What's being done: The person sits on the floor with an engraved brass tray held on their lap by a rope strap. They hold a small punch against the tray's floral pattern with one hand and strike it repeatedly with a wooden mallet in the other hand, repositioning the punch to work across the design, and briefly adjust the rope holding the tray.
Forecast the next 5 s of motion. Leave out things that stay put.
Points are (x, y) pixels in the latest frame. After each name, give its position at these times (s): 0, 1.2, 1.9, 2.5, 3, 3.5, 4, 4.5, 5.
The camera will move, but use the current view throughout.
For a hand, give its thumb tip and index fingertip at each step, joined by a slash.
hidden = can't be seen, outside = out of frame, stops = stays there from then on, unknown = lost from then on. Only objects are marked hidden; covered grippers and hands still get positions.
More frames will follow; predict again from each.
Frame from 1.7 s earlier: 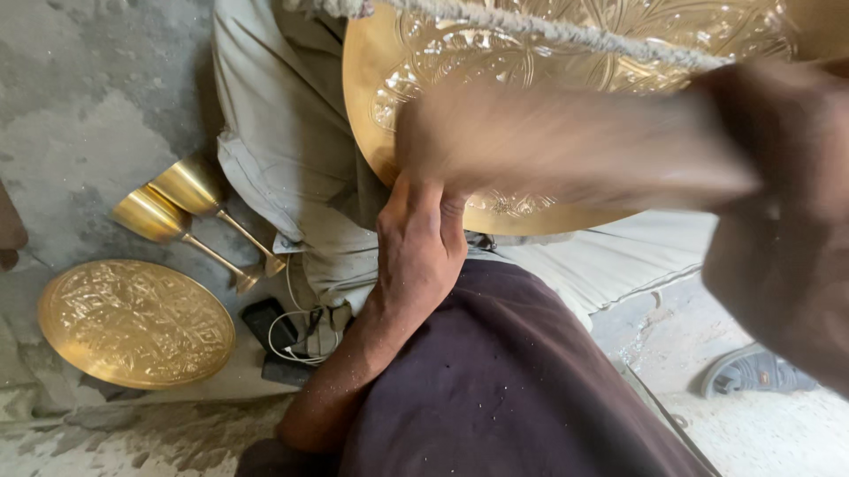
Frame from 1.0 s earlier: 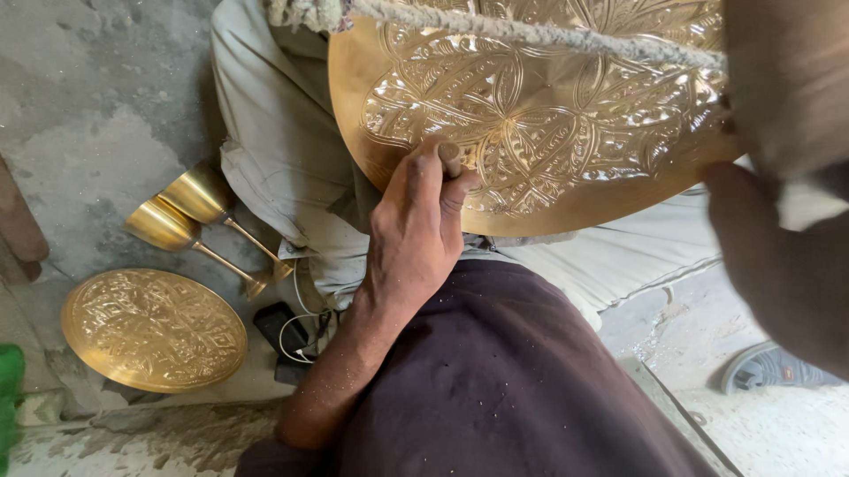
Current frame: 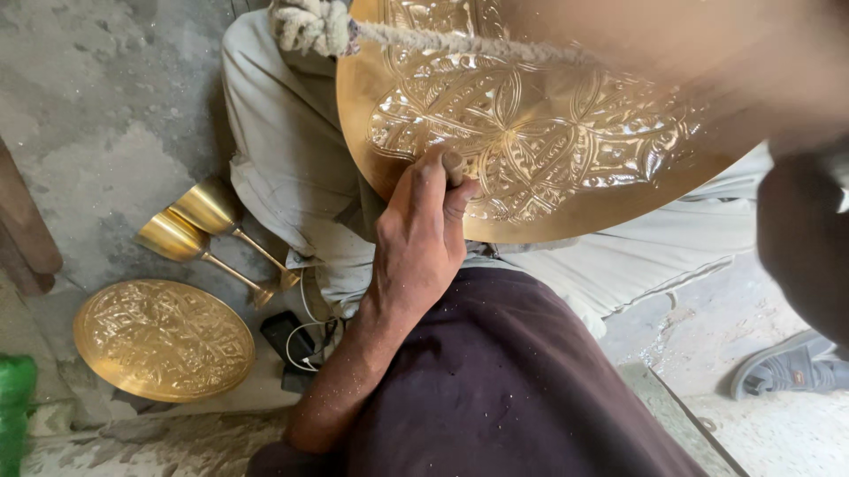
wooden mallet bar: (730, 60) (660, 171) (728, 166) (662, 158) (707, 214) (721, 252) (666, 207) (674, 178) (675, 176)
small metal punch: (454, 167) (462, 177) (440, 185) (484, 181) (521, 178) (552, 204) (488, 180) (482, 188) (485, 181)
left hand: (471, 185)/(446, 152) (479, 185)/(463, 149) (479, 192)/(452, 198) (490, 191)/(465, 184) (525, 201)/(522, 166) (505, 199)/(555, 187) (507, 194)/(483, 160) (511, 191)/(486, 175) (507, 191)/(481, 179)
right hand: (754, 130)/(744, 60) (744, 200)/(726, 115) (790, 197)/(817, 110) (738, 160)/(726, 76) (743, 245)/(763, 186) (657, 293)/(717, 257) (733, 232)/(718, 163) (741, 202)/(703, 145) (749, 184)/(745, 128)

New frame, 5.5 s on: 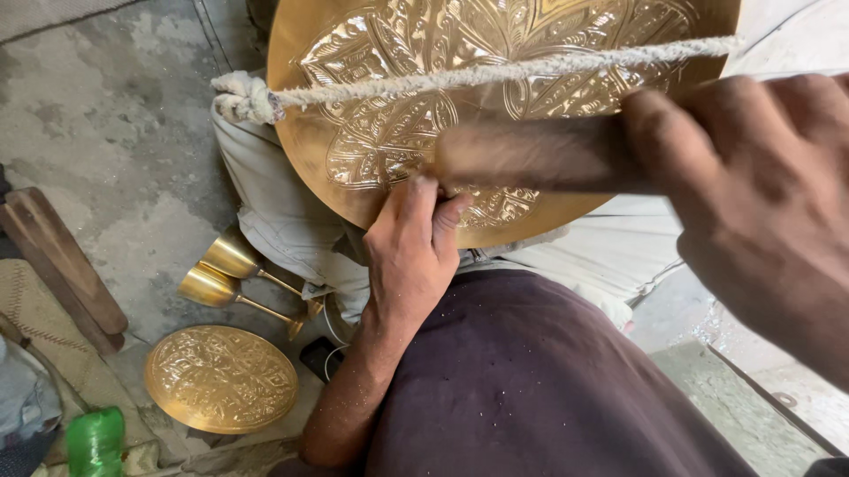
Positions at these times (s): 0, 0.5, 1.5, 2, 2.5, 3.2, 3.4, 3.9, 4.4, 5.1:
wooden mallet bar: (617, 152) (614, 128) (709, 183) (736, 199) (747, 186) (608, 105) (616, 110) (632, 91) (630, 114) outside
small metal punch: (443, 189) (441, 180) (416, 194) (484, 60) (413, 239) (448, 195) (453, 185) (466, 188) (463, 197) (458, 192)
left hand: (467, 196)/(445, 177) (467, 197)/(444, 180) (442, 206)/(425, 190) (540, 97)/(507, 78) (446, 240)/(421, 224) (490, 203)/(461, 210) (488, 201)/(457, 187) (489, 203)/(467, 188) (487, 199)/(462, 201) (487, 202)/(462, 203)
right hand: (714, 147)/(671, 69) (695, 156)/(657, 105) (746, 221)/(777, 178) (689, 228)/(719, 199) (703, 225)/(732, 192) (719, 138)/(726, 32) (693, 75)/(640, 38) (720, 87)/(677, 38) (721, 97)/(668, 67) (697, 121)/outside

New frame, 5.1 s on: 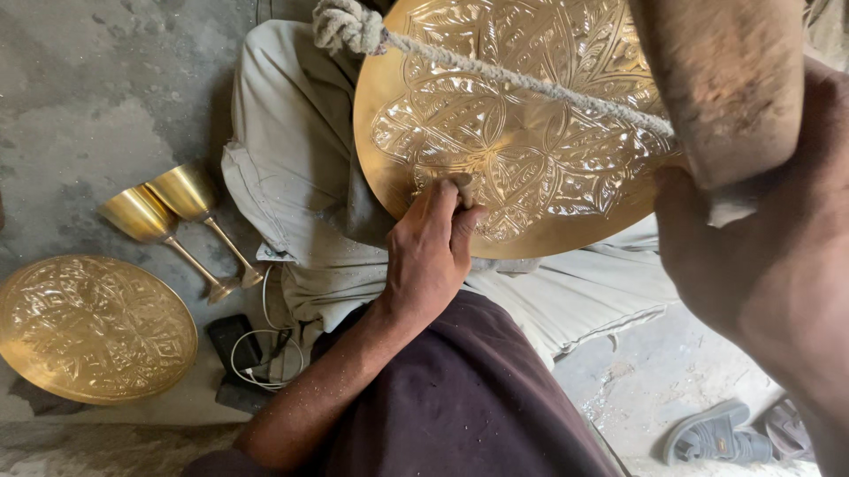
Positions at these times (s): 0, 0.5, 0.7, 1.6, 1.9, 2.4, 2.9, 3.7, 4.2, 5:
wooden mallet bar: (723, 86) (636, 164) (637, 167) (609, 174) (549, 179) (541, 160) (642, 139) (651, 272) (667, 270) (625, 229)
small metal punch: (464, 191) (472, 192) (468, 192) (428, 202) (431, 224) (435, 205) (470, 184) (523, 216) (471, 176) (474, 194)
left hand: (486, 207)/(464, 202) (489, 211)/(468, 199) (488, 205)/(466, 202) (467, 206)/(442, 202) (456, 215)/(436, 208) (466, 212)/(440, 215) (486, 211)/(464, 199) (489, 217)/(527, 203) (487, 202)/(478, 161) (488, 214)/(471, 189)
right hand: (679, 178)/(744, 94) (697, 167)/(669, 123) (688, 168)/(683, 129) (685, 193)/(669, 130) (584, 159)/(576, 121) (604, 159)/(584, 93) (689, 205)/(690, 136) (650, 294)/(674, 271) (606, 303)/(633, 297) (653, 247)/(674, 220)

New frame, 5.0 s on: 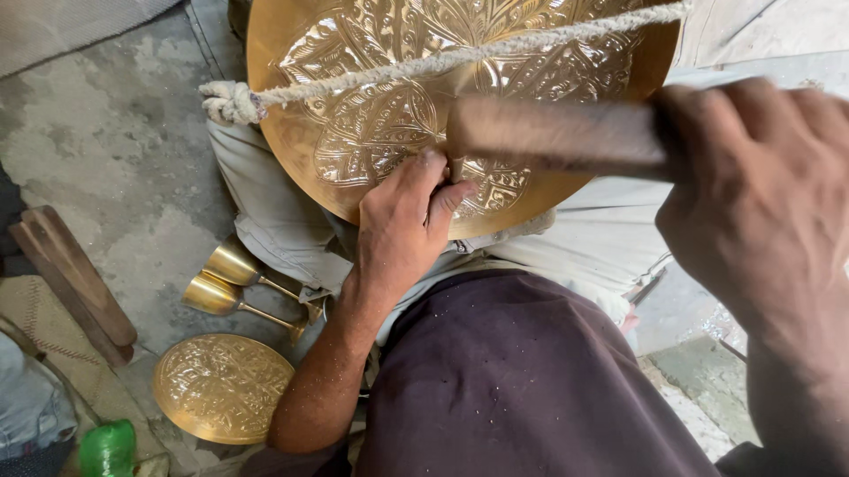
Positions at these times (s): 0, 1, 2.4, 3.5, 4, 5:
wooden mallet bar: (630, 140) (721, 89) (742, 87) (620, 172) (631, 141) (732, 134)
left hand: (476, 184)/(449, 166) (475, 189)/(466, 150) (469, 188)/(460, 151) (468, 195)/(461, 170) (471, 189)/(458, 160) (476, 193)/(464, 164)
right hand: (676, 146)/(685, 107) (659, 150)/(718, 85) (642, 160)/(654, 124) (672, 173)/(661, 147) (698, 171)/(678, 128) (681, 160)/(679, 138)

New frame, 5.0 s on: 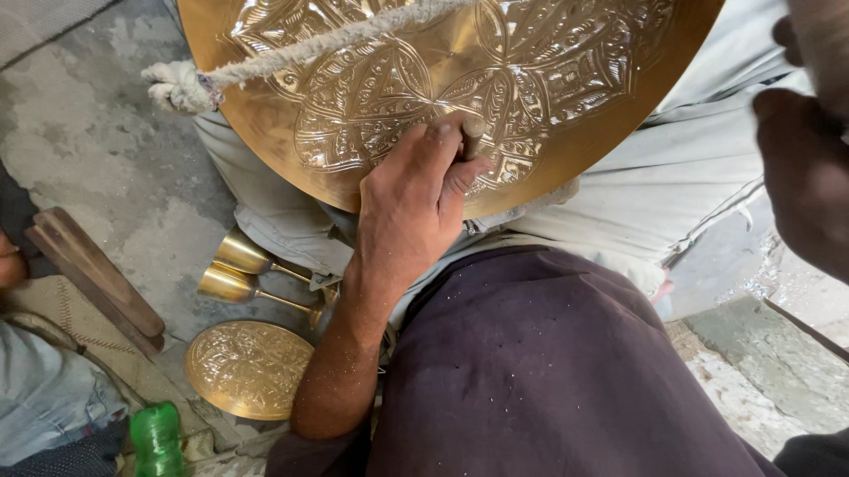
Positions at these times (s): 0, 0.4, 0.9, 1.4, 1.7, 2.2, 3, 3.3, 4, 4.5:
wooden mallet bar: (825, 60) (679, 91) (826, 52) (686, 102) (704, 78) (818, 58) (799, 118) (643, 107) (733, 142) (703, 217)
small metal punch: (470, 136) (479, 137) (472, 135) (481, 138) (490, 136) (481, 131) (489, 130) (447, 152) (510, 140) (311, 232)
left hand: (489, 163)/(473, 129) (492, 158)/(473, 129) (488, 151)/(470, 126) (496, 154)/(476, 129) (499, 156)/(494, 123) (492, 157)/(480, 120) (487, 160)/(488, 114) (476, 154)/(457, 138) (480, 159)/(526, 120) (355, 224)/(326, 203)
right hand: (749, 101)/(748, 71) (759, 116)/(731, 65) (708, 129)/(705, 119) (746, 98)/(757, 47) (753, 98)/(761, 47) (740, 95)/(752, 46) (703, 170)/(711, 168) (731, 110)/(726, 19) (747, 170)/(769, 107) (693, 222)/(755, 174)

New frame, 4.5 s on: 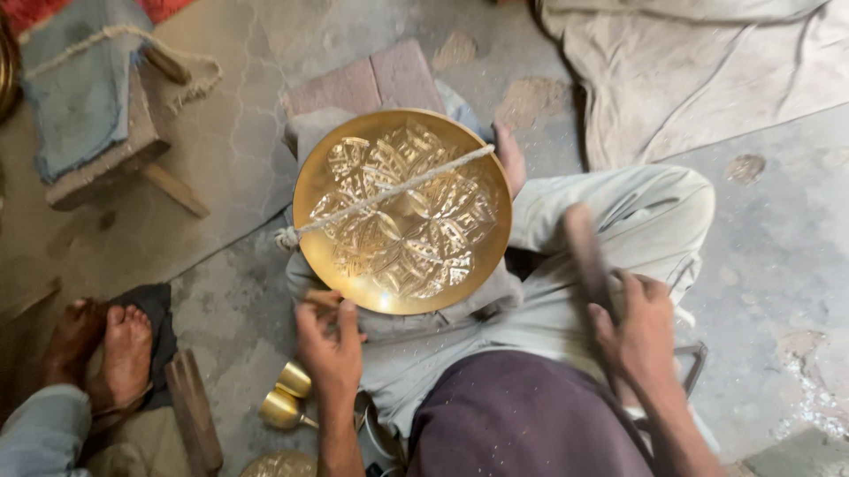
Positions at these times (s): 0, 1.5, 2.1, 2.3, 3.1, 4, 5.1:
wooden mallet bar: (600, 298) (553, 303) (615, 210) (614, 173) (631, 202) (584, 227) (629, 216)
small metal punch: (325, 307) (359, 298) (477, 220) (477, 224) (486, 232) (490, 237) (482, 242)
left hand: (349, 302)/(336, 293) (386, 304)/(374, 292) (486, 237)/(477, 206) (484, 239)/(477, 214) (484, 248)/(487, 223) (484, 253)/(491, 228) (474, 256)/(481, 233)
right hand: (595, 303)/(617, 263) (544, 335)/(571, 284) (600, 264)/(622, 214) (604, 212)/(586, 175) (611, 232)/(615, 207) (601, 240)/(588, 218) (634, 260)/(628, 228)

